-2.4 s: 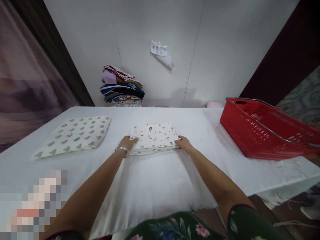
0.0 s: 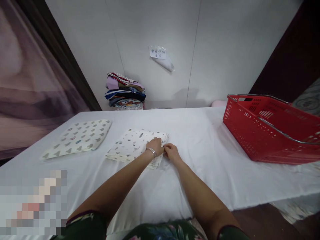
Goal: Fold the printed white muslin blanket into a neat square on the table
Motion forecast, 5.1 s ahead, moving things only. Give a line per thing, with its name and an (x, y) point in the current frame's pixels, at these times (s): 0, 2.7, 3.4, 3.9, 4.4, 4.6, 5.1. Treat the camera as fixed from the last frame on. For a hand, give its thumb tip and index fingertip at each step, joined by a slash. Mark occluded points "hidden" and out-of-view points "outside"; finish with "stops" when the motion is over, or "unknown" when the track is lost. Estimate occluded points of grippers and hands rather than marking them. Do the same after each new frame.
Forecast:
left hand: (163, 147)/(161, 143) (171, 138)/(170, 138) (159, 161)/(155, 161) (156, 160)/(155, 162) (157, 167)/(156, 166) (157, 168)/(157, 166) (155, 173)/(159, 167)

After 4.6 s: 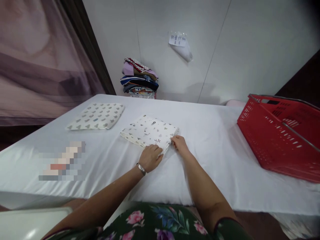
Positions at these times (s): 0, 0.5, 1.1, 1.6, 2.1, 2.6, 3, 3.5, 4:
white printed muslin blanket: (150, 132) (151, 134) (151, 135) (151, 133) (152, 134) (143, 130) (136, 127) stops
left hand: (162, 155)/(162, 154) (160, 159)/(163, 155) (146, 143)/(147, 140) (143, 140)/(144, 139) (134, 126)/(129, 125) unknown
right hand: (172, 138)/(174, 141) (171, 141)/(172, 142) (170, 141)/(169, 135) (161, 149)/(161, 153) (171, 140)/(169, 140) (176, 138)/(176, 135) (174, 137)/(173, 134) (166, 128)/(162, 125) (165, 128)/(162, 124)

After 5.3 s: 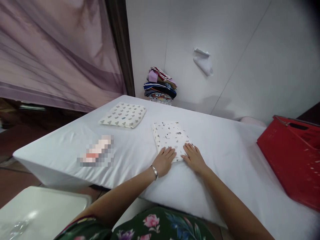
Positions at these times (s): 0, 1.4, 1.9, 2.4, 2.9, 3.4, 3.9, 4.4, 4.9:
white printed muslin blanket: (171, 139) (174, 141) (173, 140) (172, 140) (173, 140) (172, 141) (174, 142) (172, 143) (158, 146)
left hand: (171, 163)/(177, 154) (154, 125)/(153, 126) (158, 137)/(158, 134) (157, 140)/(156, 140) (157, 139)/(153, 134) (161, 143)/(155, 137) (164, 140)/(159, 140) (162, 138)/(159, 138) (148, 136)/(145, 132)
right hand: (182, 156)/(183, 147) (163, 151)/(163, 143) unknown

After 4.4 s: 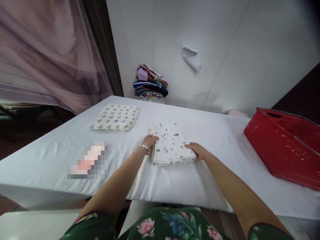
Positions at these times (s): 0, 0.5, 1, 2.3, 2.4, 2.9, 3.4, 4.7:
white printed muslin blanket: (170, 142) (157, 146) (157, 145) (156, 146) (156, 146) (154, 145) (154, 145) (157, 146)
left hand: (160, 138)/(156, 138) (145, 137)/(142, 134) (145, 138)/(141, 133) (135, 160)/(138, 159) (135, 159)/(137, 159) (131, 163)/(135, 160) (130, 159)/(135, 158) (149, 150)/(146, 141)
right hand: (185, 147)/(184, 146) (173, 154)/(172, 154) (176, 138)/(182, 134) (159, 166)/(157, 170) (159, 168)/(157, 171) (156, 173)/(155, 170) (157, 171)/(155, 169) (160, 181)/(153, 174)

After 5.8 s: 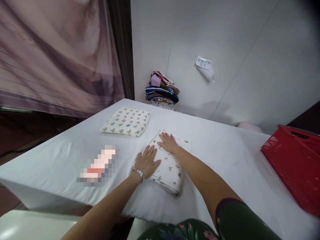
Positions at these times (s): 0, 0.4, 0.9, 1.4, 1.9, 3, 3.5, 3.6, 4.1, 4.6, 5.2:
white printed muslin blanket: (165, 160) (167, 157) (167, 156) (168, 156) (186, 157) (185, 162) (185, 164) (185, 164) (203, 117) (189, 152) (186, 166)
left hand: (159, 160)/(157, 150) (159, 159)/(156, 148) (153, 146)/(147, 147) (156, 149)/(150, 150) (171, 161)/(165, 159) (181, 141)/(186, 132) (193, 144)/(198, 144) (193, 142)/(197, 142) (194, 98)/(186, 97) (170, 159)/(175, 162) (174, 156)/(174, 151)
right hand: (158, 143)/(160, 135) (187, 145)/(191, 139) (187, 159)/(188, 156) (186, 161)/(189, 150) (203, 157)/(204, 149) (201, 159)/(204, 153) (207, 170)/(203, 164) (207, 171)/(202, 165) (228, 124)/(225, 118) (209, 175)/(203, 170) (210, 166)/(205, 162)

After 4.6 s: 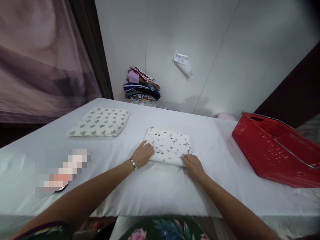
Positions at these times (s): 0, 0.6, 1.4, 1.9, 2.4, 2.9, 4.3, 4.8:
white printed muslin blanket: (167, 145) (164, 159) (164, 159) (164, 159) (164, 159) (164, 160) (163, 157) (164, 157)
left hand: (149, 155)/(154, 157) (152, 151)/(153, 146) (158, 138)/(156, 137) (157, 134)/(155, 136) (160, 134)/(157, 138) (159, 135)/(156, 138) (155, 157)/(153, 147) (142, 157)/(137, 150)
right hand: (186, 163)/(181, 160) (185, 155)/(182, 152) (182, 142)/(180, 143) (180, 139)/(180, 141) (180, 140)/(179, 141) (179, 140)/(179, 142) (171, 168)/(172, 157) (193, 164)/(193, 161)

